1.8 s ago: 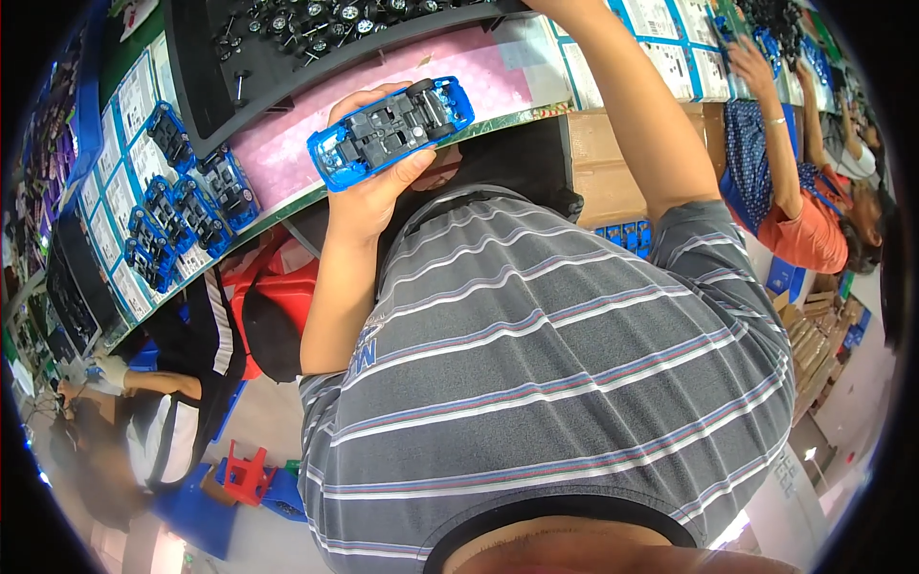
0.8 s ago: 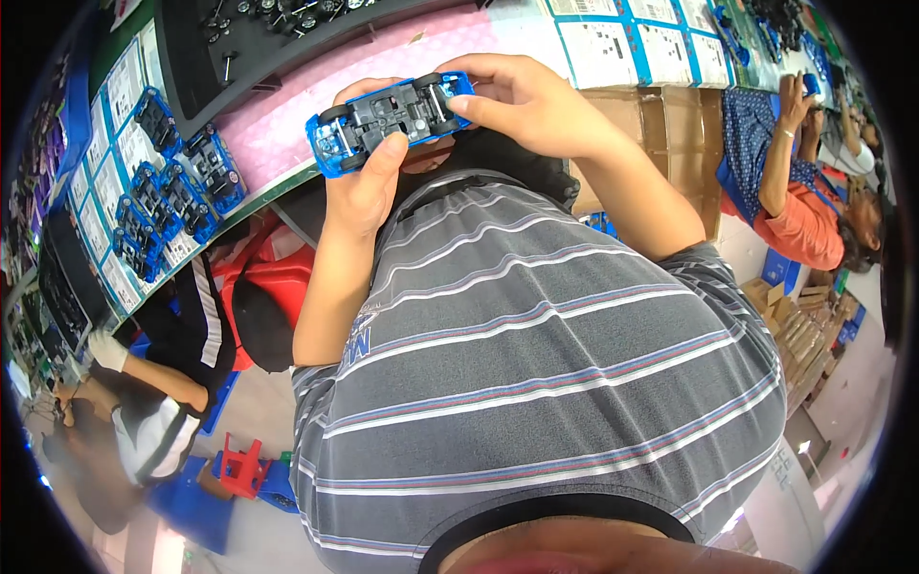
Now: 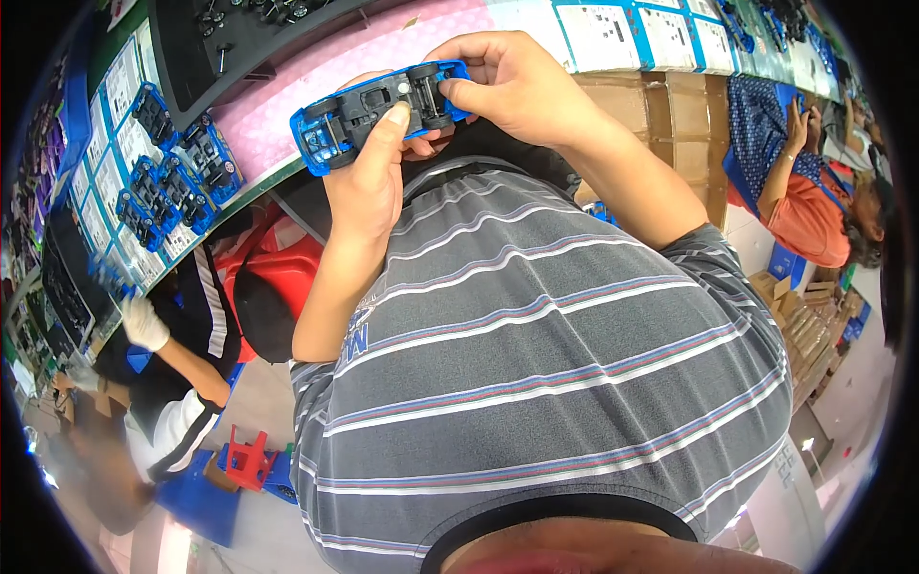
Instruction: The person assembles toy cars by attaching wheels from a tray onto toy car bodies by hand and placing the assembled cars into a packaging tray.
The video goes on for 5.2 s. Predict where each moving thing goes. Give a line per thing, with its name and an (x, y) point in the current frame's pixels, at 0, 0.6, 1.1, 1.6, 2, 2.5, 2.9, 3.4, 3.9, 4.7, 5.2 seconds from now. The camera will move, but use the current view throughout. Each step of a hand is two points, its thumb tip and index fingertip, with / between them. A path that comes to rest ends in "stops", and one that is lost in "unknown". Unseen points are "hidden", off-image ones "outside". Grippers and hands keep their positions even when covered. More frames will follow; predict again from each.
blue toy car: (381, 115) (366, 119) (372, 124) (377, 120) (375, 121) (359, 107) (235, 173) (135, 274) (141, 242) hidden hidden
axle with black wheels: (330, 133) (309, 140) (320, 146) (328, 141) (328, 139) (307, 124) (194, 183) hidden hidden hidden hidden
left hand: (405, 108)/(394, 73) (377, 115)/(387, 90) (392, 118)/(390, 84) (396, 109)/(394, 78) (391, 109)/(386, 80) (372, 106)/(372, 81) (210, 200)/(214, 163) (122, 280)/(126, 266) (131, 251)/(134, 256) (363, 154)/(357, 137) (500, 98)/(490, 49)
right hand: (444, 89)/(424, 78) (442, 96)/(411, 81) (452, 104)/(419, 84) (457, 101)/(422, 80) (450, 102)/(417, 83) (424, 96)/(401, 80) (479, 13)/(471, 1) (506, 6)/outside (504, 10)/outside (738, 30)/(750, 12) (551, 62)/(565, 4)

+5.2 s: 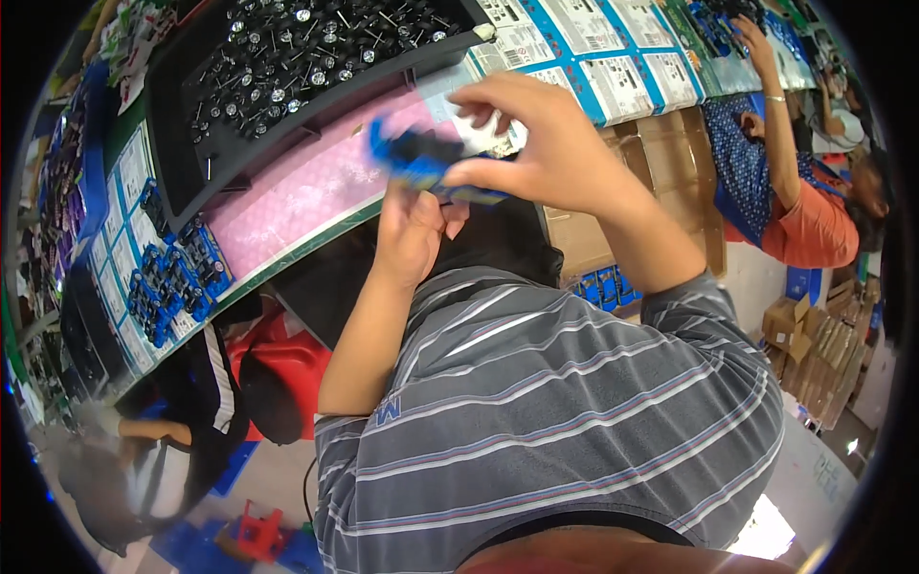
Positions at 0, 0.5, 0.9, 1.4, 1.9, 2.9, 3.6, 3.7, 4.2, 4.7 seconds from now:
blue toy car: (435, 159) (364, 230) (362, 222) (368, 215) (359, 224) (360, 219) (356, 222) (357, 219) (360, 218) (255, 303)
axle with black wheels: hidden hidden hidden (406, 207) (392, 219) (392, 213) (389, 214) (390, 211) (330, 255) (281, 294)
axle with black wheels: hidden hidden hidden hidden hidden hidden hidden hidden (319, 234) (223, 312)
left hand: (428, 195)/(424, 145) (377, 234)/(370, 193) (370, 229)/(365, 187) (381, 226)/(364, 180) (371, 236)/(360, 189) (370, 232)/(356, 188) (369, 233)/(354, 190) (370, 231)/(354, 189) (388, 245)/(373, 197) (243, 318)/(235, 279)
right hand: (466, 150)/(469, 85) (441, 12)/(444, 9) (423, 5)/outside (406, 196)/(406, 181) (395, 203)/(393, 190) (402, 146)/(399, 96) outside (402, 39)/(391, 19) (344, 245)/(309, 202) (429, 102)/(430, 96)

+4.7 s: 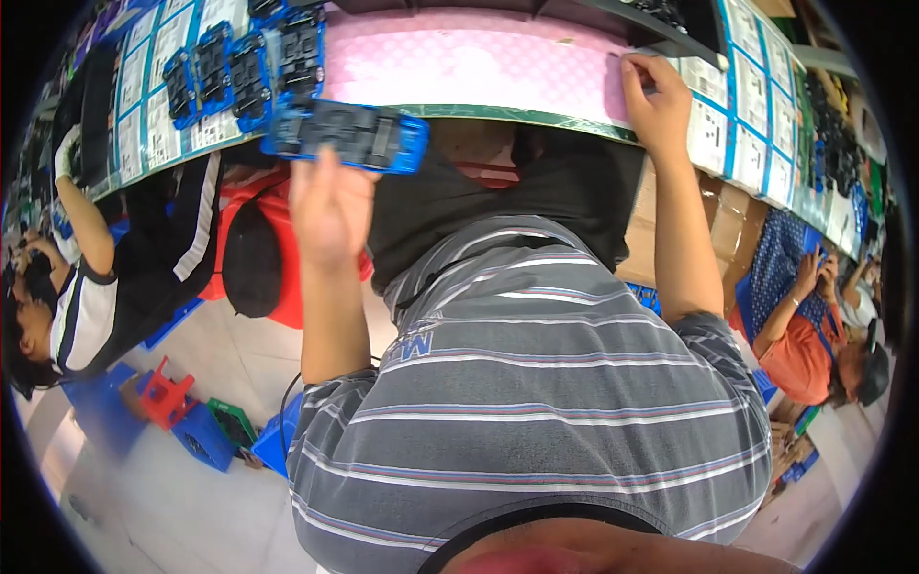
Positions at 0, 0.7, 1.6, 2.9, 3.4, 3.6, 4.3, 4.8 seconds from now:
blue toy car: (345, 136) (154, 127) (156, 106) hidden hidden hidden hidden hidden
blue toy car: hidden hidden hidden hidden (805, 151) (738, 135) (610, 73) (618, 76)
left hand: (322, 147)/(327, 99) (143, 132)/(154, 124) (152, 136)/(136, 126) (351, 138)/(342, 136) (566, 181)/(572, 171) (632, 146)/(627, 119) (559, 79)/(569, 75) (565, 73)/(580, 73)
right hand: (629, 65)/(631, 61) (619, 69)/(621, 60) (628, 73)/(631, 65) (793, 145)/(812, 155) (778, 157)/(785, 156) (671, 178)/(691, 133) (680, 20)/(683, 17) (647, 93)/(657, 54)

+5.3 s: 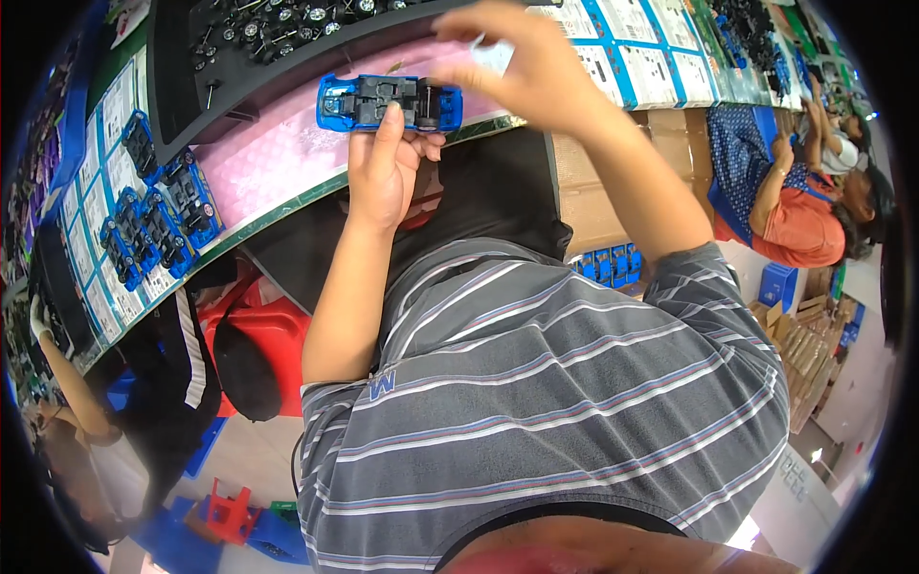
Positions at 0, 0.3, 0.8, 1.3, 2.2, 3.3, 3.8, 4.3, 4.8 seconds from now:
blue toy car: (389, 105) (394, 106) (402, 119) (419, 136) (117, 312) (90, 311) (90, 311) hidden hidden
blue toy car: hidden hidden hidden hidden hidden (362, 110) (328, 146) (346, 153) (357, 132)
axle with black wheels: (428, 105) (429, 102) (447, 125) (435, 152) hidden hidden hidden hidden hidden
axle with black wheels: hidden hidden (377, 91) (355, 132) hidden hidden hidden hidden hidden
left hand: (393, 105)/(415, 92) (391, 104)/(415, 92) (427, 113)/(434, 96) (400, 154)/(417, 143) (109, 323)/(112, 309) (322, 158)/(323, 115) (372, 156)/(362, 136) (384, 166)/(380, 150) (392, 136)/(396, 122)
right hand: (444, 74)/(447, 28) outside (406, 65)/(408, 54) (481, 76)/(479, 63) (723, 49)/(740, 66) (436, 155)/(431, 79) outside outside outside

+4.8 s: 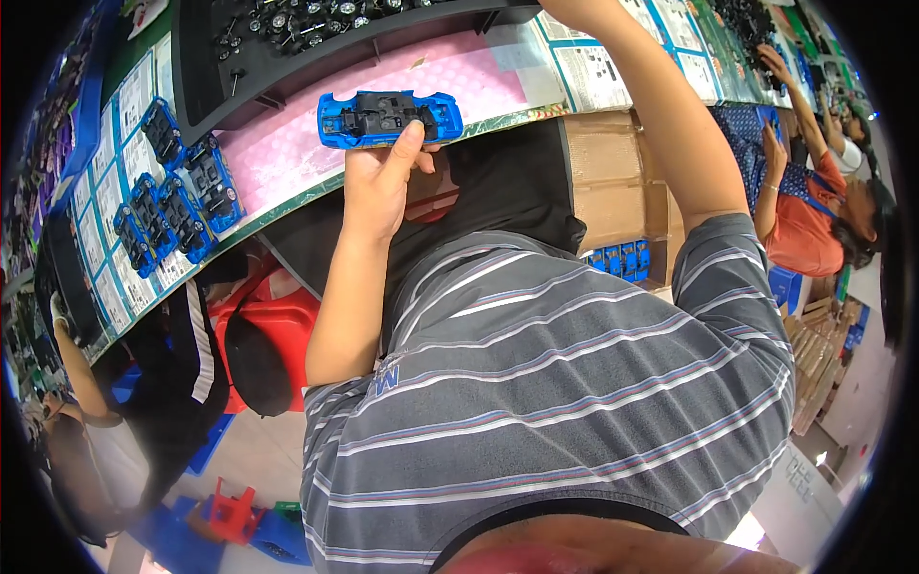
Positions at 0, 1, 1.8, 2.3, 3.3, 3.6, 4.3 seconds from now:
blue toy car: (389, 118) (397, 115) (346, 171) (375, 164) (137, 278) stops
blue toy car: hidden hidden hidden (681, 77) (676, 53) (657, 45) (424, 153)
axle with black wheels: hidden (452, 87) (387, 144) hidden hidden hidden hidden
left hand: (423, 123)/(426, 111) (421, 118)/(425, 101) (368, 166)/(376, 138) (423, 180)/(409, 136) (133, 282)/(136, 274) (133, 269)/(138, 264) (409, 156)/(406, 121)
right hand: outside (455, 112)/(453, 47) (459, 117)/(450, 74) (346, 207)/(333, 125) (688, 63)/(692, 45) (653, 63)/(673, 41) outside

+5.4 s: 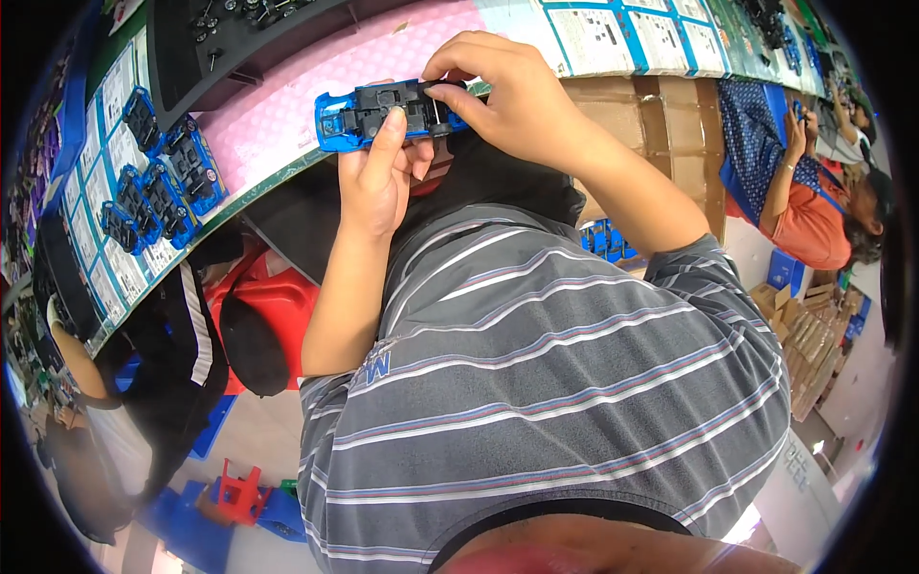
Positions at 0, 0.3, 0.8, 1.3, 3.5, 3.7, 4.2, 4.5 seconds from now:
blue toy car: (391, 113) (382, 126) (374, 133) (381, 139) (116, 307) (123, 279) (135, 264) (135, 264)
axle with black wheels: (437, 109) (426, 115) (418, 120) (422, 128) hidden hidden hidden hidden
left hand: (388, 112)/(405, 95) (380, 124)/(392, 100) (379, 130)/(385, 112) (385, 135)/(398, 119) (108, 302)/(116, 293) (105, 278)/(116, 274) (92, 283)/(88, 298) (225, 198)/(216, 192)
right hand: (442, 87)/(437, 70) outside outside outside (543, 35)/(547, 38) (557, 73)/(556, 66) (627, 219)/(632, 212) (628, 243)/(650, 228)

